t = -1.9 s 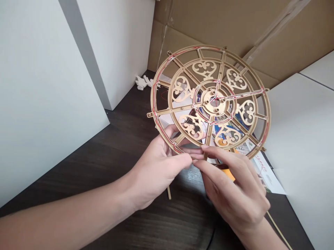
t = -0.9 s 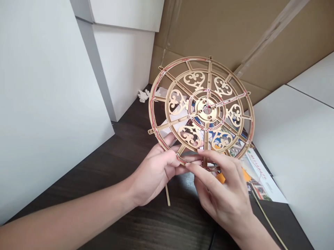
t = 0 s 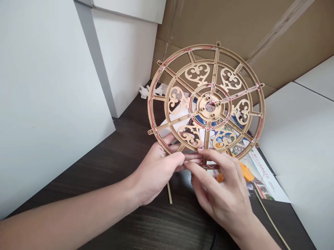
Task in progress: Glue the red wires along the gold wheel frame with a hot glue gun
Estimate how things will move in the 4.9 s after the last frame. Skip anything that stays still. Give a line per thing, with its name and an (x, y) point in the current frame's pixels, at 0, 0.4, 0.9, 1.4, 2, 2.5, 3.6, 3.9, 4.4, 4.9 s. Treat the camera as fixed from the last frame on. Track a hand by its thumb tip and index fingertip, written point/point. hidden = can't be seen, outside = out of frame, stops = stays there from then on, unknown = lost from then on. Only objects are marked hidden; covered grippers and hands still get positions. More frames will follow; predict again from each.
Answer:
gold wheel frame with red wires: (209, 107) (213, 105) (209, 109) (209, 111) (202, 114) (208, 114) (197, 124) (203, 121) (199, 119) (197, 116)
left hand: (190, 158)/(198, 135) (192, 161)/(197, 136) (188, 159)/(197, 131) (188, 162)/(195, 130) (182, 159)/(194, 131) (184, 142)/(199, 137) (174, 130)/(181, 122) (178, 129)/(186, 127) (178, 131)/(182, 128) (182, 133)/(182, 129)
right hand: (196, 171)/(188, 163) (196, 171)/(186, 162) (195, 170)/(189, 161) (195, 170)/(189, 161) (192, 169)/(196, 160) (198, 171)/(192, 163) (194, 181)/(183, 172) (193, 181)/(178, 173) (191, 180)/(177, 168) (192, 178)/(178, 166)

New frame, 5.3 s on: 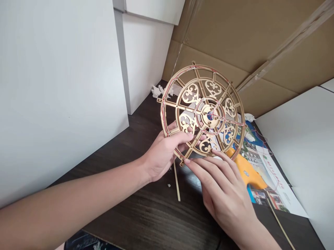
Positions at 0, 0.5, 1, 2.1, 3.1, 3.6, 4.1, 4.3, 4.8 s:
gold wheel frame with red wires: (208, 116) (207, 117) (211, 119) (220, 127) (215, 122) (213, 125) stops
left hand: (198, 138)/(193, 132) (197, 140)/(193, 132) (201, 140)/(205, 128) (197, 127)/(207, 138) (176, 117)/(200, 128) (177, 113)/(201, 129) (177, 113)/(201, 128) (177, 114)/(201, 130) (175, 114)/(200, 127)
right hand: (202, 174)/(188, 162) (200, 173)/(184, 160) (199, 175)/(182, 161) (190, 180)/(180, 167) (184, 178)/(176, 163) (187, 178)/(181, 170) (187, 180)/(181, 169) (190, 179)/(181, 170) (192, 180)/(178, 168)

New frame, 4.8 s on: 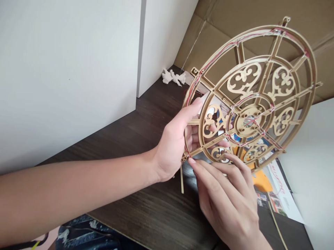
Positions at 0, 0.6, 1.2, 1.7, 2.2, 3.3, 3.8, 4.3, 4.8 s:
gold wheel frame with red wires: (249, 117) (244, 117) (245, 107) (251, 108) (255, 127) (268, 117) (261, 118) (260, 117) (263, 118)
left hand: (201, 97)/(228, 117) (197, 102)/(224, 116) (222, 116)/(226, 146) (228, 123)/(241, 147) (257, 144)/(223, 178) unknown
right hand: (202, 176)/(191, 161) (203, 176)/(191, 162) (199, 169)/(197, 169) (199, 169)/(198, 173) (199, 171)/(203, 176) (198, 169)/(199, 174) (198, 172)/(203, 182) (197, 168)/(201, 176) (197, 166)/(201, 175)

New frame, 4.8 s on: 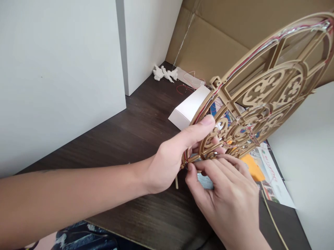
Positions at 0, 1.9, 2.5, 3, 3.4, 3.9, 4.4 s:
gold wheel frame with red wires: (256, 111) (232, 117) (225, 119) (233, 119) (240, 115) (226, 113) (296, 91)
left hand: (215, 114)/(214, 148) (179, 76)/(201, 95) (181, 80)/(198, 93) (175, 74)/(221, 111) (176, 71)/(216, 114) (227, 184)/(213, 183) (236, 126)/(237, 114)
right hand: (192, 164)/(196, 173) (282, 140)/(270, 136) (269, 138)/(262, 142) (281, 135)/(270, 143) (287, 136)/(272, 141) (289, 136)/(272, 144) outside/(298, 149)

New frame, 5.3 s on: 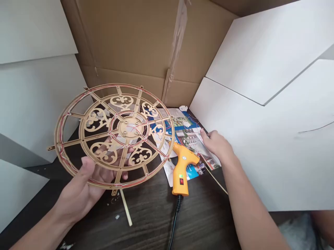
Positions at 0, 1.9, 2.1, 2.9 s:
gold wheel frame with red wires: (124, 131) (106, 133) (116, 134) (121, 136)
left hand: (94, 157)/(100, 138) (82, 148)/(112, 134) (93, 152)/(116, 136) (96, 153)/(120, 137)

